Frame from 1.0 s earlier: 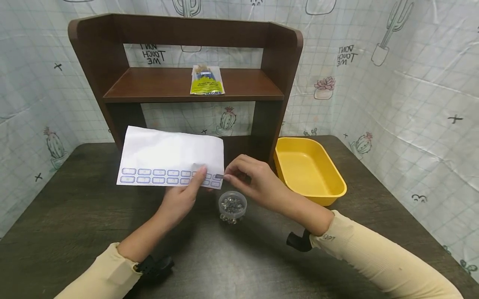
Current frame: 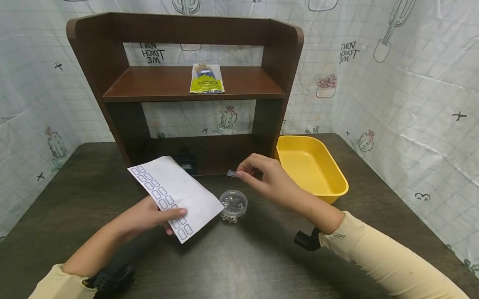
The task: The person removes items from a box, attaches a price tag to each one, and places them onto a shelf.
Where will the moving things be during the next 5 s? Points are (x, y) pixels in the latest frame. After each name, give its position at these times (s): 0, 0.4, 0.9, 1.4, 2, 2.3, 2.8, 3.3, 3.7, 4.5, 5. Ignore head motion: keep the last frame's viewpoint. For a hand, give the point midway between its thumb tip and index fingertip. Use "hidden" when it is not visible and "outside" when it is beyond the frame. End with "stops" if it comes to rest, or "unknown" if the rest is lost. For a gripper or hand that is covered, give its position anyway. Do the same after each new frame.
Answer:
white sheet of blue-bordered labels: (177, 196) (175, 217) (169, 216) (163, 222) stops
small price tag sticker: (232, 174) (233, 175) (235, 176) (236, 179) (235, 180) (236, 184) (237, 185) (237, 202) (236, 217) stops
left hand: (195, 209) (183, 225) (169, 214) (160, 220) (201, 195) (232, 199) (242, 205) stops
right hand: (247, 175) (248, 177) (249, 178) (251, 181) (249, 182) (250, 185) (250, 187) (251, 204) (251, 219) stops

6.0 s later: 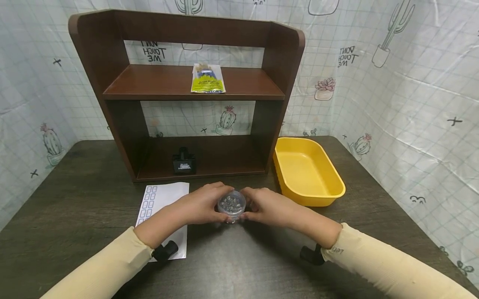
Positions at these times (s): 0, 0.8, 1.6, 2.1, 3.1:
small clear round jar of metal pins: (232, 206) (231, 206) (231, 206) (231, 207) (230, 162)
left hand: (241, 205) (237, 197) (116, 120) (131, 125) (132, 127)
right hand: (249, 208) (243, 203) (243, 204) (242, 205) (242, 162)

